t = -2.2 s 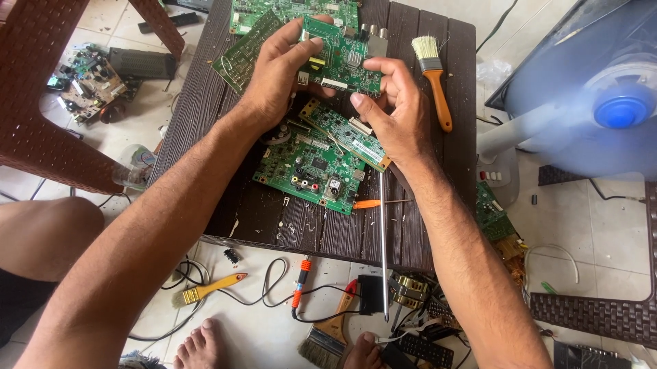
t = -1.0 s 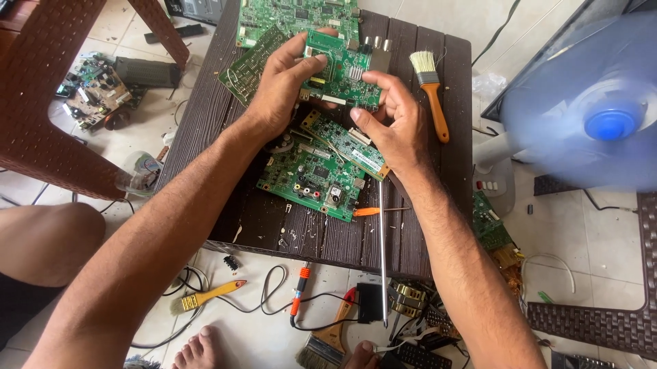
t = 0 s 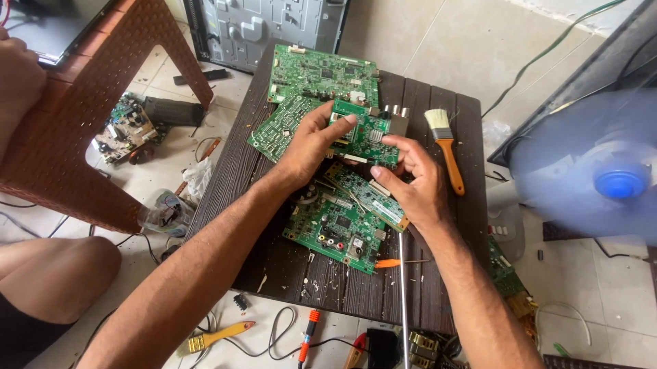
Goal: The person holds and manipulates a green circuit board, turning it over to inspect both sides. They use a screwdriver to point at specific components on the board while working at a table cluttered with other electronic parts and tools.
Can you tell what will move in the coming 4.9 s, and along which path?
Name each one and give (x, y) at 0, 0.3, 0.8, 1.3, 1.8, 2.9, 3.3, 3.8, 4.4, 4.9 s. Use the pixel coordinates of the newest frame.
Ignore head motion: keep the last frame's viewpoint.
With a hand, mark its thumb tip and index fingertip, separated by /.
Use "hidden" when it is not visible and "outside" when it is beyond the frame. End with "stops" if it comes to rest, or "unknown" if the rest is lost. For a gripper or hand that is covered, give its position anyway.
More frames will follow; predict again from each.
left hand: (351, 120)/(358, 113) (356, 128)/(356, 121) (356, 133)/(357, 122) stops

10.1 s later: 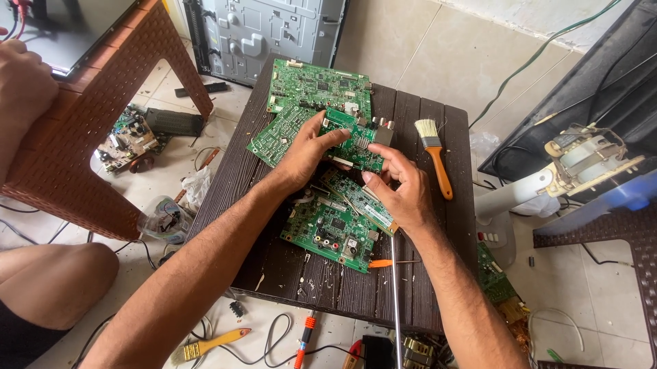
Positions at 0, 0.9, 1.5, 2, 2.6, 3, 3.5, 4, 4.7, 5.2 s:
small green circuit board with metal tuner: (355, 141) (355, 142) (355, 142) (357, 130) (349, 120) (351, 116) (354, 115) (346, 86) (369, 68) (401, 111)
small green-handled screwdriver: hidden hidden hidden hidden hidden (416, 207) (401, 191) (411, 198) (485, 109) (490, 148)
left hand: (349, 135)/(346, 120) (346, 137)/(346, 127) (345, 135)/(346, 125) (342, 125)/(341, 98) (332, 118)/(337, 92) (330, 116)/(337, 91) (330, 116)/(337, 87) (328, 96)/(320, 46) (331, 70)/outside (323, 76)/(372, 74)
right hand: (366, 176)/(369, 147) (367, 174)/(369, 150) (363, 175)/(369, 149) (377, 166)/(391, 130) (388, 172)/(396, 168) (407, 184)/(411, 179) (395, 192)/(396, 172) (413, 181)/(411, 162) (453, 131)/(463, 102) (458, 133)/(462, 136)

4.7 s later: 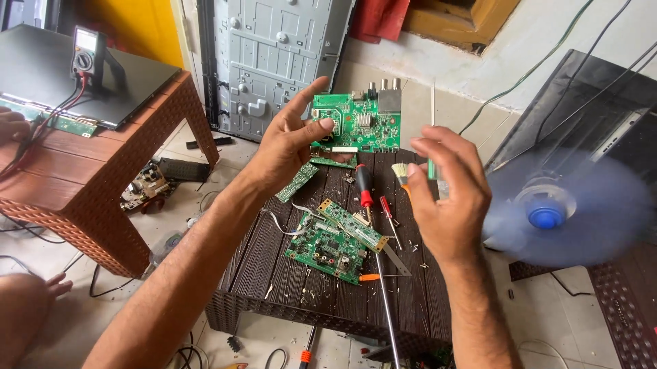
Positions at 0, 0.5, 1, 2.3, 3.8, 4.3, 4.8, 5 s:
small green circuit board with metal tuner: (356, 121) (379, 147) (372, 150) (359, 138) (347, 128) (365, 136) (382, 157) (393, 153)
small green-handled screwdriver: (432, 144) (440, 170) (423, 164) (413, 174) (404, 200) (428, 154) (436, 152) (443, 163)
left hand: (331, 121)/(327, 77) (328, 122)/(358, 126) (353, 157)/(365, 154) (347, 156)/(352, 153) (336, 132)/(345, 135) (339, 127)/(364, 135) (333, 114)/(377, 158) (352, 127)/(374, 166)
right hand: (414, 159)/(417, 139) (418, 161)/(421, 164) (410, 166)/(416, 153) (417, 183)/(423, 165) (394, 192)/(385, 186) (411, 171)/(409, 156) (412, 174)/(419, 158) (428, 170)/(435, 154)

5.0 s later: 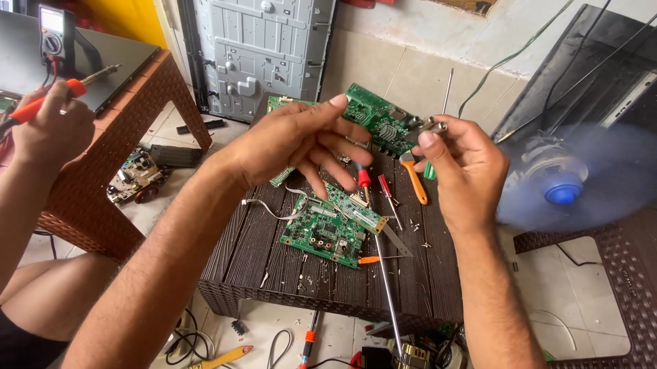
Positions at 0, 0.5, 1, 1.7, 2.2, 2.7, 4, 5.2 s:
small green circuit board with metal tuner: (385, 123) (380, 122) (366, 173) (345, 159) (338, 163) (339, 138) (387, 94) (353, 105)
small green-handled screwdriver: (439, 131) (435, 143) (414, 158) (419, 141) (413, 138) (414, 183) (411, 168) (388, 178)
left hand: (336, 95)/(365, 138) (322, 83)/(347, 96) (363, 140)/(371, 118) (355, 145)/(369, 162) (347, 150)/(376, 179) (354, 143)/(371, 179) (382, 162)/(384, 142) (347, 149)/(353, 135)
right hand: (423, 140)/(431, 121) (440, 136)/(434, 133) (411, 154)/(408, 148) (390, 161)/(403, 129) (390, 156)/(392, 141) (392, 147)/(383, 154) (424, 132)/(408, 146) (384, 162)/(368, 167)

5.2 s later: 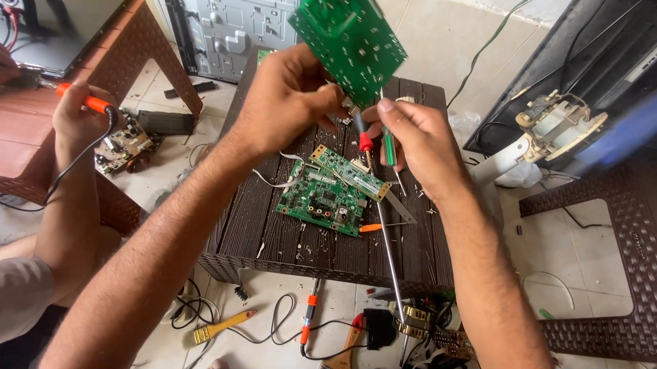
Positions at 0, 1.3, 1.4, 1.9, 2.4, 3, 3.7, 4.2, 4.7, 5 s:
small green circuit board with metal tuner: (348, 43) (330, 115) (334, 117) (337, 120) stops
small green-handled screwdriver: (387, 131) (392, 169) (393, 170) (389, 168) stops
left hand: (341, 97)/(348, 80) (322, 147)/(323, 140) (323, 147)/(321, 140) (328, 152)/(329, 145) (326, 155)/(330, 149) (325, 158)/(332, 150) (326, 158)/(332, 152) (328, 158)/(332, 150) (329, 156)/(332, 150) (328, 156)/(327, 153)
right hand: (383, 111)/(365, 119) (403, 166)/(388, 161) (401, 174)/(385, 164) (385, 178)/(383, 168) (336, 273)/(322, 259) (490, 305)/(484, 296) (346, 326)/(345, 330) (369, 345)/(373, 347) (414, 212)/(418, 209) (397, 209)/(405, 205)

